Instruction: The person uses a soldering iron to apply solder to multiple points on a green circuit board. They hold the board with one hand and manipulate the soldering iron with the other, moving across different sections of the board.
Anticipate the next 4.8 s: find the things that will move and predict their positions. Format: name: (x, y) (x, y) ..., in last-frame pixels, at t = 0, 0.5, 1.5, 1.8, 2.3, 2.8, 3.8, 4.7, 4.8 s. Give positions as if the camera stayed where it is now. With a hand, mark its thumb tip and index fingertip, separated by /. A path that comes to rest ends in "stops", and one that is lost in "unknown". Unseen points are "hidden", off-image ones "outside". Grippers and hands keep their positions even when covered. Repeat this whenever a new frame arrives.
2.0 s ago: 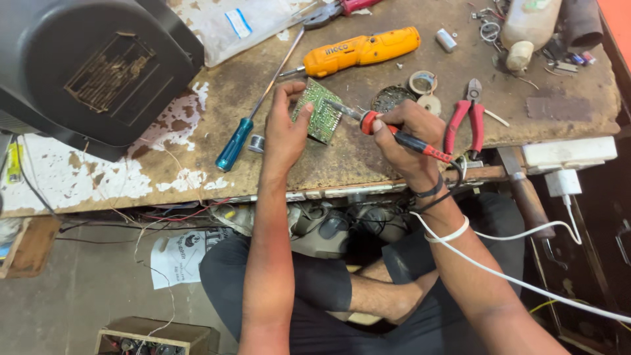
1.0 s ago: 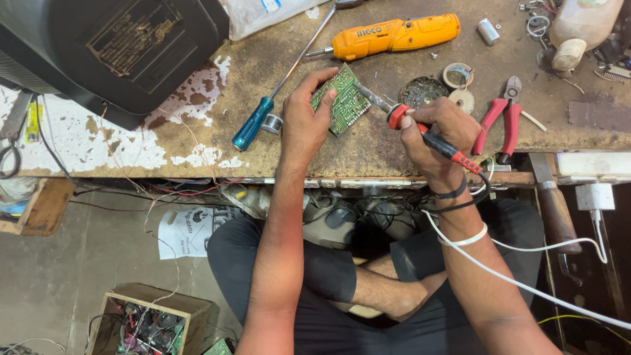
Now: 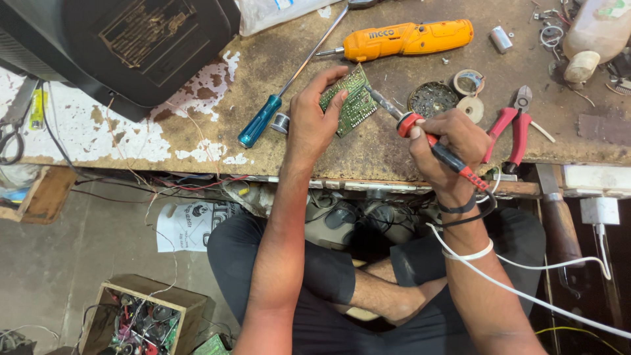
red and black soldering iron: (410, 124) (411, 123) (395, 133) (416, 125) (411, 129) stops
right hand: (414, 129)/(426, 129) (417, 125)/(428, 127) (396, 142)/(401, 141) (419, 129)/(430, 129) (414, 131)/(426, 131) (408, 131)/(420, 130) (413, 130)/(425, 132) stops

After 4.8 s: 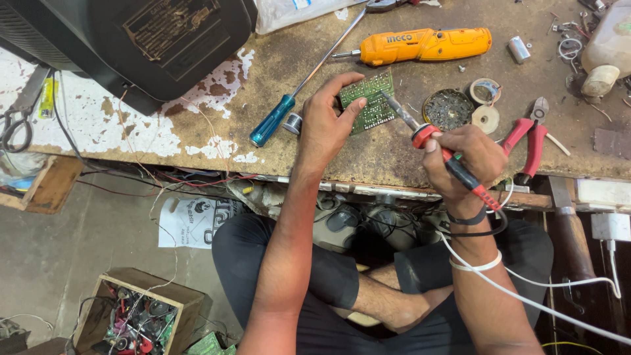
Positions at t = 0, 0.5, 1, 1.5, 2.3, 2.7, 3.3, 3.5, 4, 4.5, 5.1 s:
left hand: (365, 103)/(360, 75) (370, 98)/(359, 62) (347, 90)/(347, 71) (359, 100)/(352, 68) (359, 103)/(352, 69) (359, 101)/(352, 68) (359, 102)/(352, 68) (359, 101)/(353, 67) (359, 102)/(354, 69) (360, 103)/(354, 71) (362, 105)/(355, 75)

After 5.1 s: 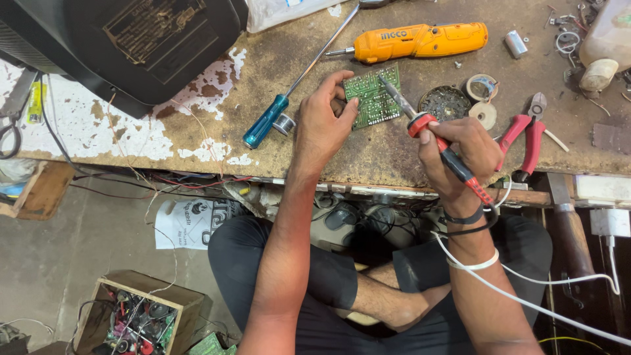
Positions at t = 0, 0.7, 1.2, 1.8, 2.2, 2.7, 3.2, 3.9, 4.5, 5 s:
green circuit board: (373, 97) (372, 96) (371, 98) (372, 97) (372, 97) (372, 97) (367, 99) (373, 100) (378, 94) (377, 84)
left hand: (357, 104)/(349, 73) (356, 103)/(349, 74) (357, 103)/(349, 74) (357, 103)/(349, 74) (356, 104)/(349, 74) (356, 103)/(350, 73) (350, 100)/(346, 71) (356, 102)/(350, 70) (369, 116)/(347, 55) (357, 107)/(338, 56)

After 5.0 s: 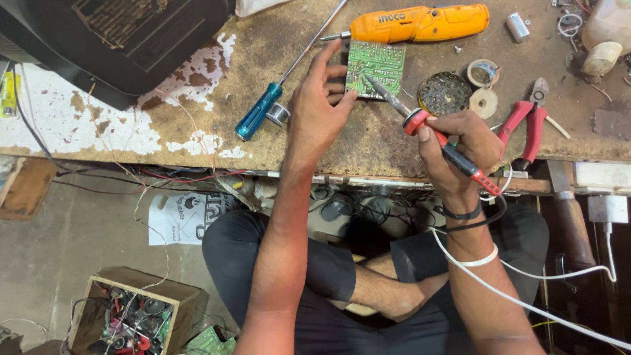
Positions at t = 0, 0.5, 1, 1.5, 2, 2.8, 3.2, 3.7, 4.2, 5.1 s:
red and black soldering iron: (417, 122) (417, 121) (417, 121) (416, 123) (411, 123) (409, 122) (403, 122) (410, 117) (410, 120) (409, 125)
left hand: (355, 95)/(335, 40) (356, 96)/(346, 51) (352, 91)/(347, 65) (350, 86)/(350, 83) (347, 85)/(352, 65) stops
right hand: (422, 124)/(435, 122) (422, 124)/(434, 122) (421, 126)/(434, 123) (420, 127)/(434, 124) (413, 126)/(427, 124) (411, 126)/(424, 123) (404, 131)/(419, 125) (410, 123)/(426, 119) (411, 128)/(426, 123) (411, 130)/(426, 126)

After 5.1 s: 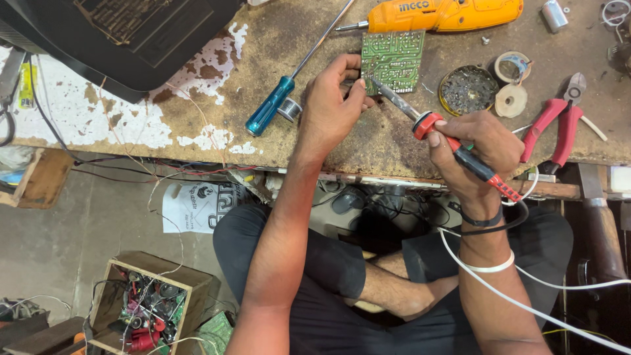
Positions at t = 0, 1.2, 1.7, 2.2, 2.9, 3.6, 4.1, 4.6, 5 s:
green circuit board: (391, 62) (393, 63) (393, 63) (393, 63) (394, 63) (394, 64) (395, 65) (395, 65) (379, 44)
red and black soldering iron: (428, 125) (428, 125) (427, 128) (427, 126) (432, 126) (428, 125) (428, 124) (429, 123) (478, 121)
left hand: (361, 80)/(365, 63) (363, 80)/(366, 65) (364, 80)/(367, 65) (363, 81)/(366, 66) (364, 80)/(367, 66) (364, 81)/(367, 67) (365, 81)/(369, 66) (365, 84)/(368, 70) (352, 77)/(351, 66)
right hand: (429, 131)/(446, 128) (432, 130)/(447, 126) (431, 131)/(448, 129) (429, 132)/(445, 127) (434, 130)/(449, 128) (429, 132)/(446, 127) (429, 129)/(447, 126) (432, 131)/(449, 129) (488, 133)/(501, 128)

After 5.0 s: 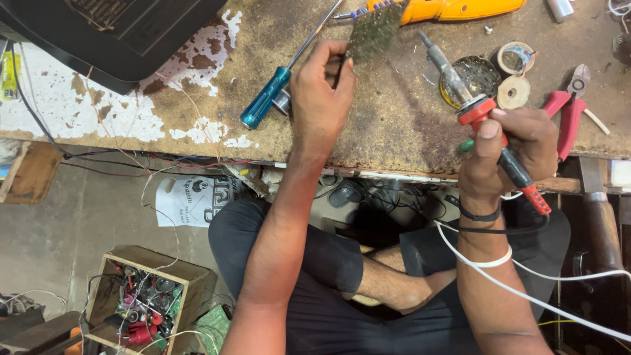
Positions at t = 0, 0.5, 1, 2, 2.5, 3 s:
green circuit board: (376, 32) (390, 66) (391, 48) (409, 72) stops
red and black soldering iron: (477, 111) (480, 109) (475, 108) (443, 119) (442, 122) (440, 124)
left hand: (348, 66)/(347, 55) (363, 82)/(367, 59) (364, 68)/(366, 49) (385, 101)/(374, 27) (388, 104)/(381, 25) (389, 102)/(382, 27)
right hand: (488, 124)/(501, 119) (494, 124)/(506, 118) (487, 119)/(500, 118) (454, 123)/(467, 121) (450, 125)/(463, 125) (447, 125)/(460, 126)

